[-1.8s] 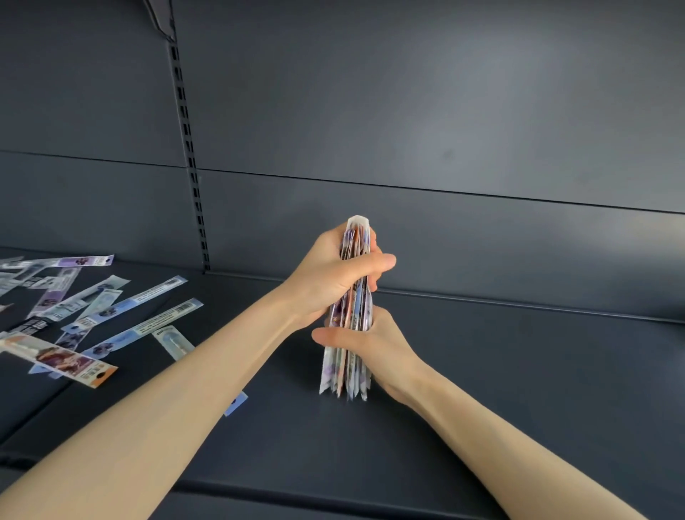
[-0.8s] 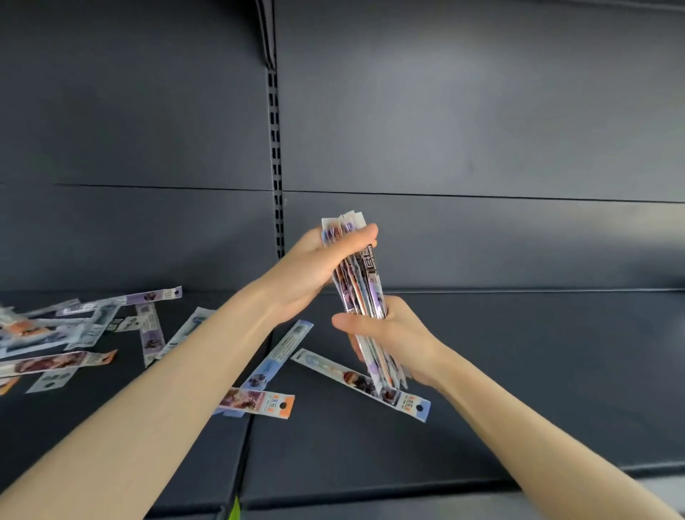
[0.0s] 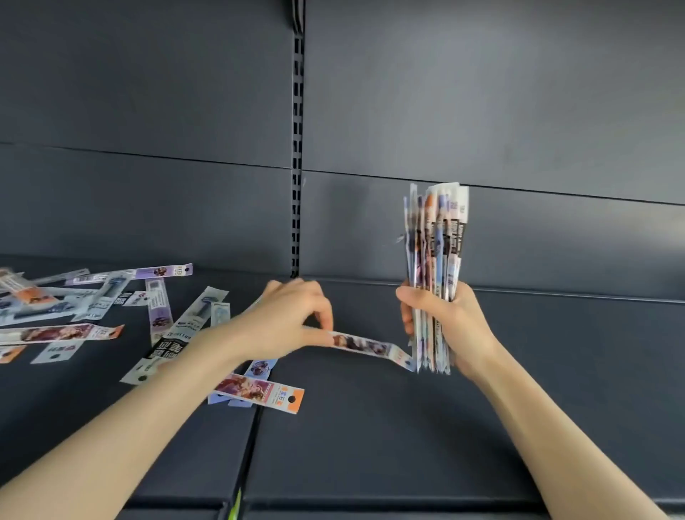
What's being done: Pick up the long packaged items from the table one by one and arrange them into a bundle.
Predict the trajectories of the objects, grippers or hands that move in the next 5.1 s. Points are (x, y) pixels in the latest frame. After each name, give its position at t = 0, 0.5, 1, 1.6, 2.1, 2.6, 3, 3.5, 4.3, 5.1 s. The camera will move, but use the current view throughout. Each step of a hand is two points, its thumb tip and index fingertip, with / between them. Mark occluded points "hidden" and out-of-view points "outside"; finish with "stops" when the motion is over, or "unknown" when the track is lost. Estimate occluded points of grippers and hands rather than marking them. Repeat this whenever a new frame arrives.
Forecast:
bundle of long pen refill packets: (433, 279) (357, 282) (395, 278) (422, 264) (409, 280) (445, 270) (426, 267) (409, 271) (354, 295) (255, 287)
blue illustrated refill packet: (348, 342) (291, 336) (328, 261) (370, 309) (375, 337) (380, 310) (368, 317) hidden hidden hidden
blue illustrated refill packet: (260, 368) (272, 351) (324, 305) (340, 286) (300, 262) (372, 287) (379, 291) (377, 275) hidden hidden
orange illustrated refill packet: (230, 385) (230, 385) (230, 385) (230, 385) (230, 385) (230, 385) (230, 385) (230, 385) (230, 385) (199, 377)
left hand: (341, 337)/(331, 334) (296, 344)/(288, 327) (332, 278)/(333, 264) (343, 282)/(343, 279) (290, 257)/(290, 251) (348, 299)/(364, 291) (361, 320)/(376, 301) (356, 292)/(348, 296) (385, 240)/(379, 227) (173, 376)/(170, 363)
right hand: (393, 292)/(407, 300) (326, 298)/(336, 298) (355, 288)/(362, 285) (376, 272)/(385, 266) (368, 285)/(377, 286) (396, 266)/(403, 265) (383, 268)/(389, 257) (370, 283)/(372, 271) (310, 321)/(326, 318) (222, 319)/(228, 321)

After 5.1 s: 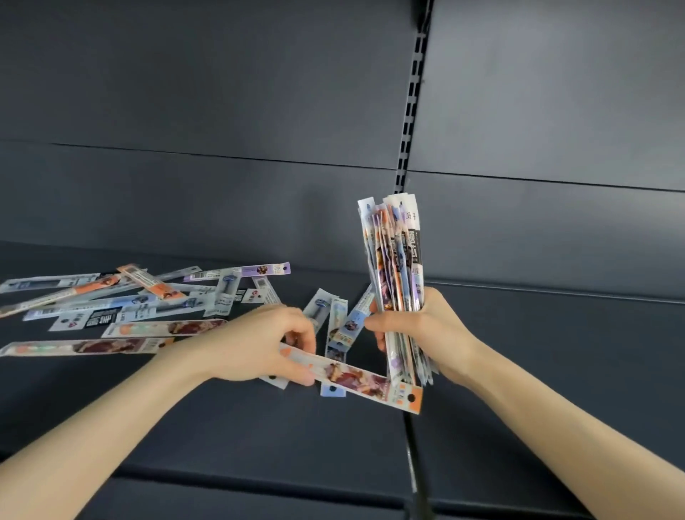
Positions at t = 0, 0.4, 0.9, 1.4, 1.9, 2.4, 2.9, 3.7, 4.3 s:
bundle of long pen refill packets: (399, 289) (391, 262) (361, 263) (414, 268) (461, 275) (454, 285) (457, 283) (467, 281) (452, 288)
orange illustrated refill packet: (342, 375) (296, 287) (309, 244) (377, 273) (447, 288) hidden hidden hidden hidden
blue illustrated refill packet: (354, 321) (354, 321) (354, 321) (354, 321) (370, 317) (404, 302) (411, 263) (424, 258) hidden
blue illustrated refill packet: (335, 345) (335, 345) (335, 345) (335, 345) (332, 355) (375, 302) (393, 230) (427, 289) hidden
left hand: (320, 374)/(314, 360) (284, 285)/(281, 281) (300, 285)/(300, 280) (329, 315)/(332, 313) (372, 326)/(362, 298) (416, 299)/(430, 273) (417, 247)/(376, 218) (440, 247)/(443, 248) (495, 266)/(481, 252)
right hand: (365, 320)/(377, 323) (347, 281)/(356, 278) (321, 271)/(322, 264) (377, 282)/(377, 270) (424, 297)/(428, 286) (437, 316)/(436, 302) (422, 296)/(427, 289) (431, 309)/(426, 284) (419, 325)/(415, 300)

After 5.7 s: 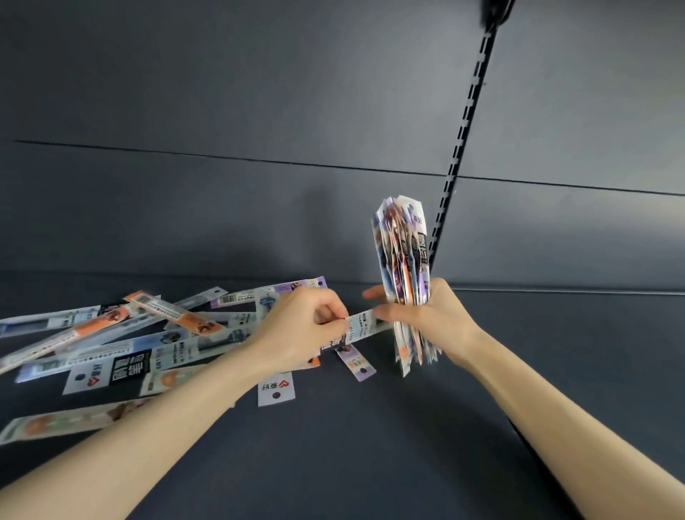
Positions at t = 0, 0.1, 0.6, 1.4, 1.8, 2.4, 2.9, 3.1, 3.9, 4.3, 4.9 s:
bundle of long pen refill packets: (408, 281) (403, 283) (410, 284) (436, 276) (374, 273) (359, 285) (351, 270) (351, 271) (363, 271) (364, 271) (386, 257)
black and white refill packet: (351, 328) (343, 319) (375, 286) (413, 263) (350, 264) hidden hidden hidden hidden hidden hidden
purple illustrated refill packet: (348, 355) (348, 355) (348, 355) (333, 269) (334, 268) hidden hidden hidden hidden hidden hidden
black and white refill packet: (275, 377) (275, 377) (275, 377) (275, 377) (275, 377) (275, 377) (273, 344) (275, 345) (265, 322) (262, 304) (335, 252)
black and white refill packet: (209, 345) (209, 345) (209, 345) (209, 345) (209, 345) (209, 345) (209, 345) (209, 345) (209, 345) (258, 304) (324, 257)
left hand: (347, 320)/(350, 321) (347, 307)/(352, 303) (342, 310)/(340, 296) (342, 272)/(337, 264) (342, 255)/(338, 244) (383, 267)/(387, 254) (288, 326)/(273, 283) (293, 329)/(293, 278) (268, 297)/(261, 275) (282, 315)/(283, 306) (346, 232)/(333, 223)
right hand: (374, 310)/(368, 295) (371, 313)/(365, 299) (372, 310)/(374, 291) (396, 298)/(386, 290) (335, 304)/(331, 276) (326, 322)/(326, 304) (319, 295)/(324, 288) (317, 297)/(323, 291) (325, 297)/(333, 289) (327, 298)/(333, 289) (345, 292)/(340, 262)

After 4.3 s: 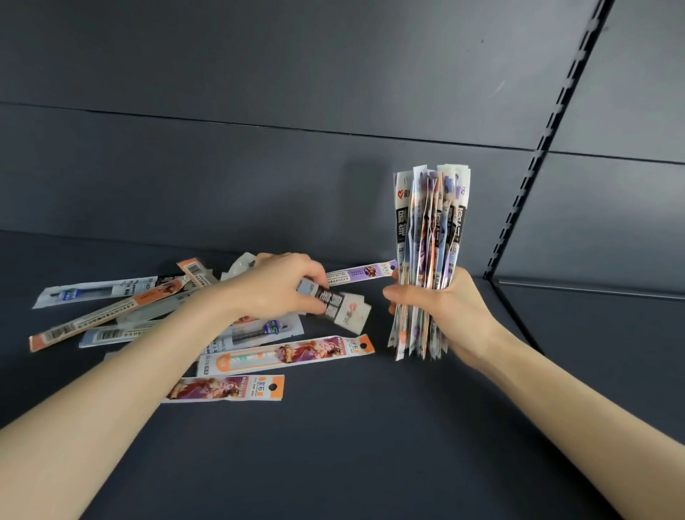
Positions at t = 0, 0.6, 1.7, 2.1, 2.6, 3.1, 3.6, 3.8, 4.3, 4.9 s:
bundle of long pen refill packets: (427, 262) (459, 249) (517, 273) (492, 283) (485, 283) (490, 285) (444, 256) (421, 244) (419, 250) (409, 289)
black and white refill packet: (310, 289) (398, 239) (491, 260) hidden hidden hidden hidden hidden hidden hidden
black and white refill packet: (303, 285) (388, 233) (503, 270) hidden hidden hidden hidden hidden hidden hidden
purple illustrated refill packet: (342, 276) (342, 276) (342, 276) (342, 276) (342, 276) (342, 276) (342, 276) (337, 278) (334, 261) (313, 350)
orange illustrated refill packet: (284, 355) (284, 355) (284, 355) (284, 355) (284, 355) (284, 355) (284, 355) (284, 355) (284, 355) (304, 374)
left hand: (331, 303)/(332, 292) (412, 217)/(396, 205) (495, 218)/(476, 251) (544, 265)/(528, 226) (537, 269)/(517, 234) (535, 269)/(533, 245) (411, 240)/(400, 236) (334, 288)/(327, 266) (331, 266)/(329, 264) (297, 362)/(295, 353)
right hand: (383, 290)/(390, 280) (407, 286)/(403, 252) (475, 307)/(468, 279) (460, 326)/(443, 280) (447, 332)/(441, 273) (444, 334)/(441, 298) (407, 294)/(402, 266) (381, 278)/(383, 257) (379, 283)/(385, 273) (363, 334)/(373, 324)

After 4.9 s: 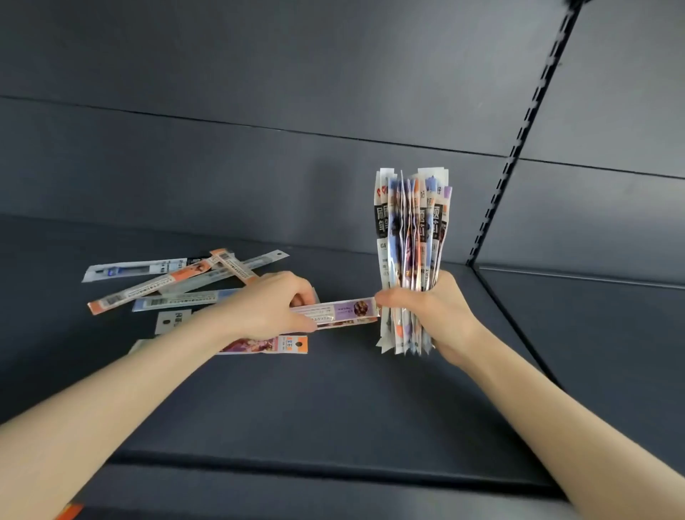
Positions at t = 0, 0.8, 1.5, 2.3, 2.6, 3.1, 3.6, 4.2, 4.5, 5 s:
bundle of long pen refill packets: (410, 262) (415, 265) (405, 268) (321, 250) (272, 222) (222, 213) (223, 212) (363, 264) (387, 281) (380, 284)
purple illustrated refill packet: (332, 313) (355, 263) (375, 274) (291, 259) (241, 226) hidden hidden hidden hidden hidden
orange illustrated refill packet: (332, 324) (349, 254) (370, 263) (278, 240) hidden hidden hidden hidden hidden hidden
orange illustrated refill packet: (152, 285) (152, 285) (152, 285) (152, 285) (152, 285) (155, 276) (160, 213) (311, 261) (343, 279) (340, 286)
black and white refill packet: (148, 268) (148, 268) (148, 268) (148, 268) (146, 275) (143, 286) (167, 222) (309, 258) (340, 262) (339, 261)
left hand: (318, 323)/(317, 316) (357, 302)/(359, 270) (402, 243)/(403, 224) (329, 228)/(341, 214) (191, 271)/(194, 248) (165, 274)/(164, 267) (166, 216)/(171, 207) (312, 266)/(310, 255) (343, 293)/(349, 279) (348, 287)/(347, 255)
right hand: (374, 298)/(382, 289) (369, 300)/(366, 275) (362, 305)/(367, 277) (284, 291)/(284, 249) (232, 255)/(240, 228) (182, 241)/(197, 218) (188, 241)/(195, 222) (319, 299)/(315, 262) (341, 317)/(342, 275) (338, 322)/(338, 273)

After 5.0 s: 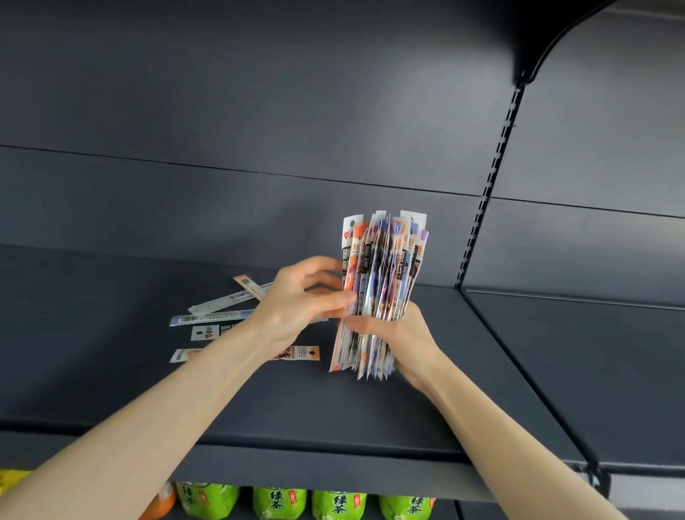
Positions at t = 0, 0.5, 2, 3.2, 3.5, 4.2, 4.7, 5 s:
bundle of long pen refill packets: (380, 295) (373, 303) (366, 301) (313, 245) (309, 251) (339, 243) (404, 287) (396, 287)
orange illustrated refill packet: (254, 287) (254, 287) (254, 287) (251, 293) (253, 298) (308, 247) (351, 277) (357, 279)
black and white refill packet: (238, 298) (238, 298) (238, 298) (242, 302) (243, 305) (304, 257) (363, 284) (365, 288)
left hand: (355, 297)/(354, 273) (412, 284)/(408, 266) (397, 280)/(396, 256) (242, 290)/(239, 289) (256, 298)/(250, 287) (304, 256)/(309, 243) (352, 284)/(358, 287) (358, 280)/(361, 300)
right hand: (347, 326)/(346, 288) (338, 340)/(339, 306) (325, 336)/(331, 298) (282, 272)/(286, 255) (279, 278)/(286, 255) (304, 274)/(302, 248) (368, 318)/(366, 289) (362, 318)/(364, 292)

